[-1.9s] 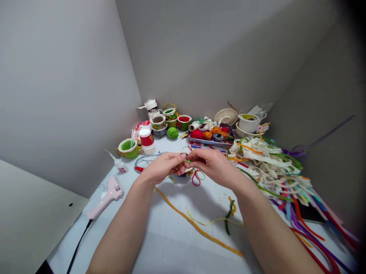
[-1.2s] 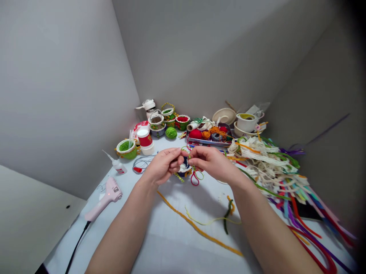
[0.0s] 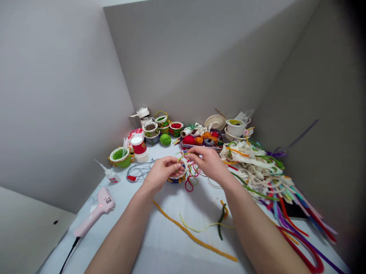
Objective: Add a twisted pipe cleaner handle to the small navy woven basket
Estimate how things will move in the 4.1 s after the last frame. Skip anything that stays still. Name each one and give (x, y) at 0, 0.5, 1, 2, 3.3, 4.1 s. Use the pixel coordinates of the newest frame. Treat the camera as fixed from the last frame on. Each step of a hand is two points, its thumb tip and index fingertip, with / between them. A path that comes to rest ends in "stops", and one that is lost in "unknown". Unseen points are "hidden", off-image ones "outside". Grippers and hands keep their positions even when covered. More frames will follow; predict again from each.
green and yellow twisted pipe cleaner: (184, 155) (184, 159) (185, 155) (178, 141) (175, 150) (174, 155)
left hand: (185, 164)/(183, 163) (180, 158)/(185, 167) (183, 162)/(182, 165) (172, 155)/(171, 155) (167, 162)/(168, 162) (164, 165)/(165, 165)
right hand: (188, 154)/(187, 155) (185, 159)/(187, 168) (190, 151)/(189, 158) (185, 156)/(186, 157) (184, 160)/(184, 162) (185, 162)/(184, 164)

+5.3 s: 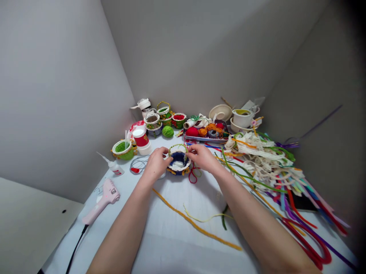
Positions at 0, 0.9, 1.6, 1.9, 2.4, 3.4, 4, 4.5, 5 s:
green and yellow twisted pipe cleaner: (178, 145) (177, 146) (178, 147) (178, 147) (179, 148) (181, 146) (182, 146) (183, 136) (180, 186)
left hand: (170, 157)/(170, 155) (168, 159)/(169, 155) (167, 159)/(168, 154) (168, 159)/(168, 154) (167, 160)/(169, 154) (170, 161)/(172, 156) (172, 161)/(174, 156) (171, 153)/(167, 151) (179, 159)/(177, 155)
right hand: (188, 154)/(187, 156) (189, 155)/(188, 155) (189, 156)/(188, 153) (189, 157)/(189, 153) (190, 157)/(190, 153) (193, 158)/(192, 157) (193, 159)/(197, 158) (189, 150)/(190, 149) (203, 187)/(204, 187)

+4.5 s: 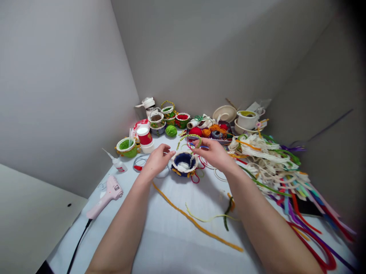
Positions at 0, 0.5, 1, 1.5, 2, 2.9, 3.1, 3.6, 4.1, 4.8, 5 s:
green and yellow twisted pipe cleaner: (188, 135) (184, 185) (187, 196) (187, 196) (187, 196) (187, 196) (187, 196) (187, 196) (191, 190) (175, 136) (176, 137)
small navy woven basket: (184, 164) (185, 164) (170, 169) (171, 188) (121, 197) (159, 193) (175, 183) (173, 170) stops
left hand: (175, 152)/(171, 150) (183, 159)/(181, 154) (169, 172)/(165, 159) (152, 180)/(167, 176) (103, 196)/(118, 178) (151, 178)/(169, 178) (167, 168)/(183, 179) (162, 163)/(166, 168) unknown
right hand: (194, 150)/(194, 149) (206, 187)/(207, 187) (195, 181)/(195, 161) (181, 186)/(175, 173) (188, 171)/(186, 166) (191, 186)/(188, 172) (192, 181)/(188, 160) (187, 171)/(185, 165) (202, 196)/(202, 202) (169, 144)/(173, 146) (170, 146)/(173, 148)

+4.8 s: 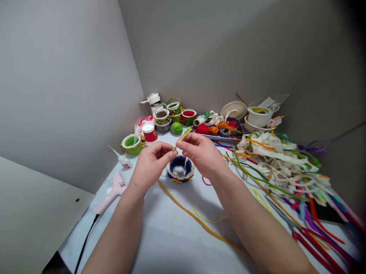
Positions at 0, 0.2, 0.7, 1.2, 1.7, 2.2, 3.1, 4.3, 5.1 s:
green and yellow twisted pipe cleaner: (185, 135) (185, 135) (184, 136) (186, 136) (187, 136) (187, 135) (184, 139) (173, 142) (166, 145)
left hand: (178, 152)/(176, 152) (177, 151)/(176, 151) (178, 152)/(175, 155) (176, 151)/(178, 153) (178, 151)/(179, 152) (177, 152)/(177, 156) (167, 163)/(167, 166) (167, 163)/(169, 157) (168, 161)/(169, 157)
right hand: (177, 143)/(181, 145) (177, 144)/(181, 147) (176, 146)/(181, 148) (179, 144)/(183, 147) (179, 144)/(183, 146) (179, 145)/(183, 147) (177, 153)/(180, 155) (173, 160)/(175, 162) (170, 161)/(173, 164)

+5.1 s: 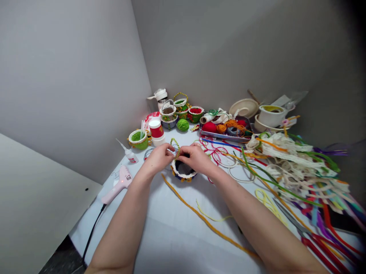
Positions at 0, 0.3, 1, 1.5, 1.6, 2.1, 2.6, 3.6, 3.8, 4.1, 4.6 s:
green and yellow twisted pipe cleaner: (173, 140) (174, 141) (182, 138) (183, 138) (180, 138) (174, 138) (170, 142) (179, 138) (180, 138) (176, 138) (173, 140)
left hand: (174, 157)/(175, 153) (173, 158)/(176, 153) (173, 164)/(176, 162) (173, 164)/(176, 160) (173, 164)/(177, 160) (173, 164)/(178, 162) (172, 165)/(177, 161) (174, 155)/(174, 157) (175, 156)/(175, 157) (175, 155)/(176, 158) (175, 159)/(176, 153)
right hand: (176, 157)/(179, 160) (178, 158)/(179, 160) (183, 154)/(182, 155) (182, 154)/(182, 156) (181, 154)/(181, 156) (178, 155)/(178, 157) (177, 155)/(177, 157) (180, 151)/(179, 153) (180, 151)/(179, 152) (181, 151)/(179, 153) (180, 154)/(179, 156)

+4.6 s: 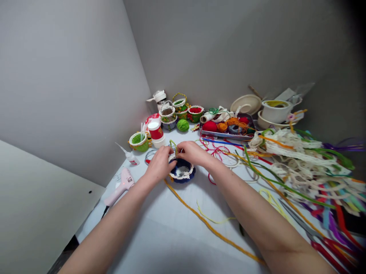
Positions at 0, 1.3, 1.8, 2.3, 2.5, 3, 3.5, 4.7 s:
green and yellow twisted pipe cleaner: (172, 142) (176, 144) (178, 148) (187, 154) (192, 158) (187, 147) (187, 144) (200, 158)
small navy woven basket: (182, 170) (185, 169) (185, 170) (186, 169) (186, 169) (186, 169) (185, 166) (190, 172)
left hand: (174, 160)/(175, 154) (179, 160)/(178, 160) (178, 160)/(178, 159) (174, 158)/(175, 160) (174, 158)/(175, 161) (190, 170)/(186, 163) (192, 178)/(194, 177) (193, 186)/(196, 184)
right hand: (179, 155)/(178, 157) (179, 143)/(170, 146) (179, 146)/(182, 147) (198, 162)/(199, 161) (206, 168)/(210, 171) (197, 161)/(202, 165) (194, 159)/(200, 162) (204, 179)/(206, 183)

